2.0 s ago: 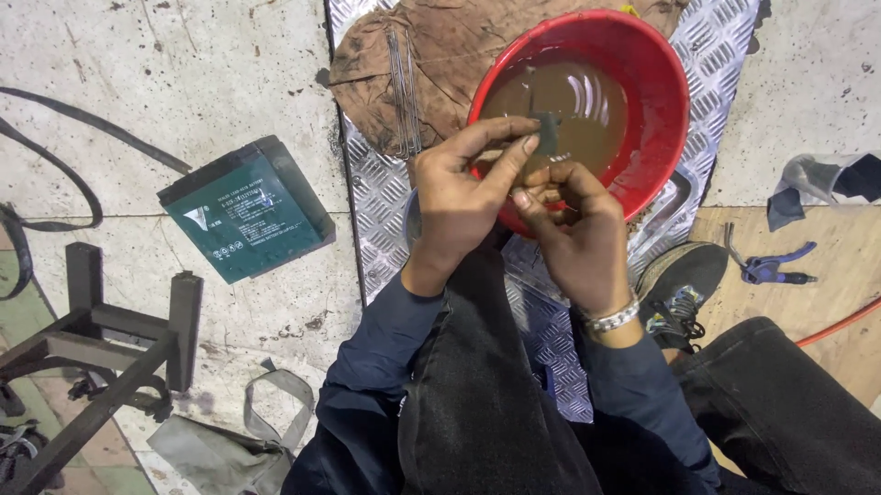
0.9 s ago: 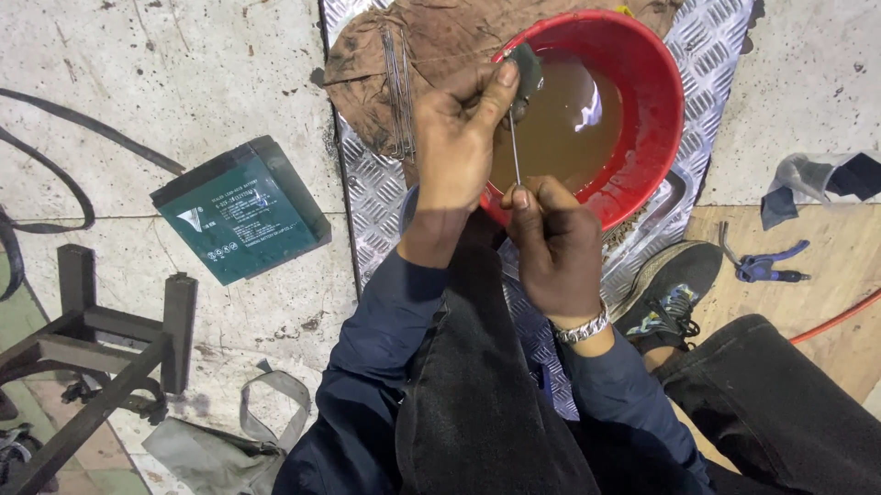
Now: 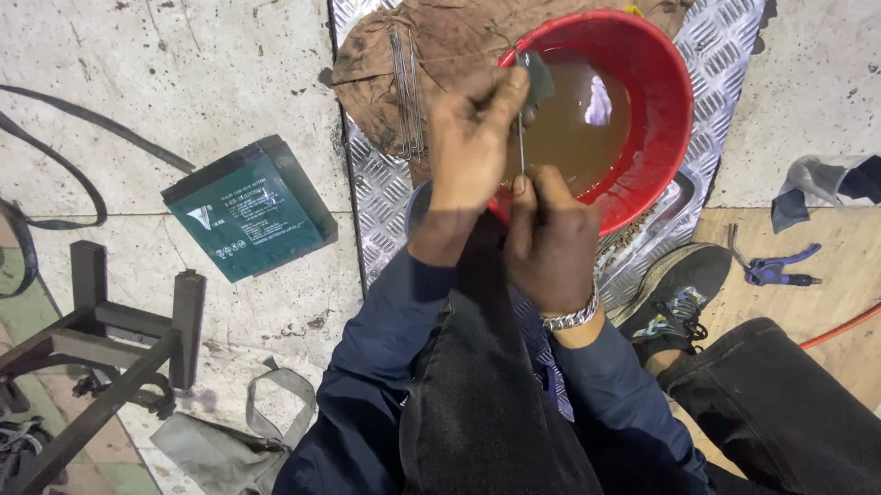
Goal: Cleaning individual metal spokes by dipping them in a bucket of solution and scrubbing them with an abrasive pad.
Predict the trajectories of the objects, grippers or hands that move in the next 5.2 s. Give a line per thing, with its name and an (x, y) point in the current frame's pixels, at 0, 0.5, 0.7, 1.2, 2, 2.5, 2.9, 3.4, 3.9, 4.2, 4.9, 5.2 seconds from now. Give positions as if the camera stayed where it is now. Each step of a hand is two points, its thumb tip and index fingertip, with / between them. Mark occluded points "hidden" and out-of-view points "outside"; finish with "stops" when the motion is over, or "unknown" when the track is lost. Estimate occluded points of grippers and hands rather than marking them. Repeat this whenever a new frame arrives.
dark green abrasive pad: (534, 80) (544, 93) (550, 80) (554, 89) (554, 83) (541, 70) (544, 82) (538, 88) (525, 61) (526, 67) (552, 104) (555, 101)
thin metal spoke: (520, 127) (530, 121) (539, 119) (542, 107) (539, 109) (528, 120) (531, 116) (528, 125) (525, 121) (515, 122) (536, 107) (538, 110)
left hand: (523, 83)/(533, 82) (527, 96)/(538, 83) (535, 83)/(549, 77) (538, 94)/(546, 83) (537, 80)/(553, 82) (529, 71)/(542, 80) (528, 83)/(545, 84) (521, 86)/(537, 80) (507, 60)/(527, 56) (510, 62)/(526, 60) (538, 96)/(547, 99) (542, 96)/(556, 101)
right hand: (524, 184)/(514, 184) (536, 174)/(517, 189) (554, 176)/(531, 193) (561, 159)/(542, 164) (555, 169)/(535, 176) (535, 175)/(517, 193) (546, 173)/(529, 188) (543, 177)/(526, 186) (553, 194)/(540, 189) (519, 177)/(507, 195) (535, 163)/(523, 174) (537, 166)/(520, 175)

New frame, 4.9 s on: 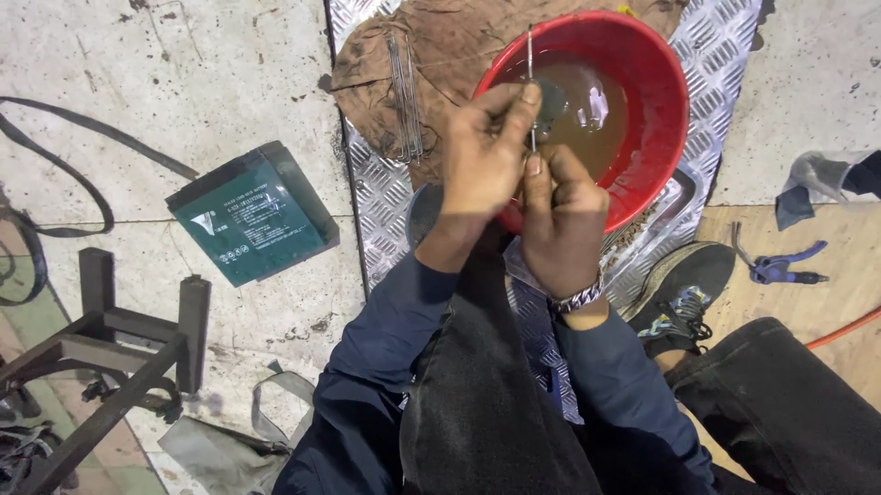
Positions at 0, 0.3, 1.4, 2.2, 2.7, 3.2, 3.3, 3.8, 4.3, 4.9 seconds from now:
dark green abrasive pad: (548, 104) (551, 101) (571, 76) (547, 55) (545, 61) (524, 64) (501, 43) (548, 89) (512, 55) (524, 67)
thin metal spoke: (531, 107) (534, 110) (556, 101) (538, 111) (537, 113) (510, 104) (496, 110) (534, 94) (503, 99) (509, 93)
left hand: (533, 97)/(543, 99) (538, 97)/(551, 101) (556, 76)/(574, 74) (528, 45)/(553, 48) (528, 58)/(548, 64) (508, 60)/(516, 48) (480, 33)/(504, 50) (535, 85)/(549, 87) (496, 49)/(516, 52) (508, 67)/(522, 66)
right hand: (532, 164)/(520, 175) (533, 166)/(517, 175) (563, 162)/(541, 178) (552, 178)/(532, 190) (557, 168)/(541, 183) (517, 183)/(497, 191) (515, 191)/(491, 198) (556, 159)/(531, 168) (512, 182)/(497, 194) (514, 177)/(501, 190)

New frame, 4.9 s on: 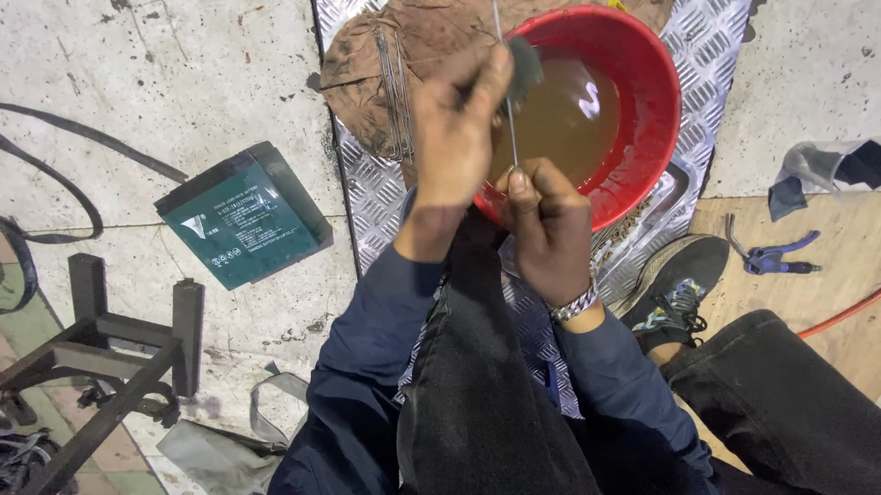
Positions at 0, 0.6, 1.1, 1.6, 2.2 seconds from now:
dark green abrasive pad: (522, 69) (554, 166) (544, 184) (533, 169) (533, 160)
thin metal spoke: (507, 95) (561, 101) (639, 120) (603, 106) hidden
left hand: (505, 69)/(520, 67) (546, 158)/(550, 162) (540, 177)/(535, 185) (524, 162)/(527, 169) (529, 169)/(524, 156)
right hand: (512, 179)/(499, 192) (552, 115)/(547, 102) (672, 54)/(668, 46) (609, 112)/(599, 99) (563, 120)/(569, 103)

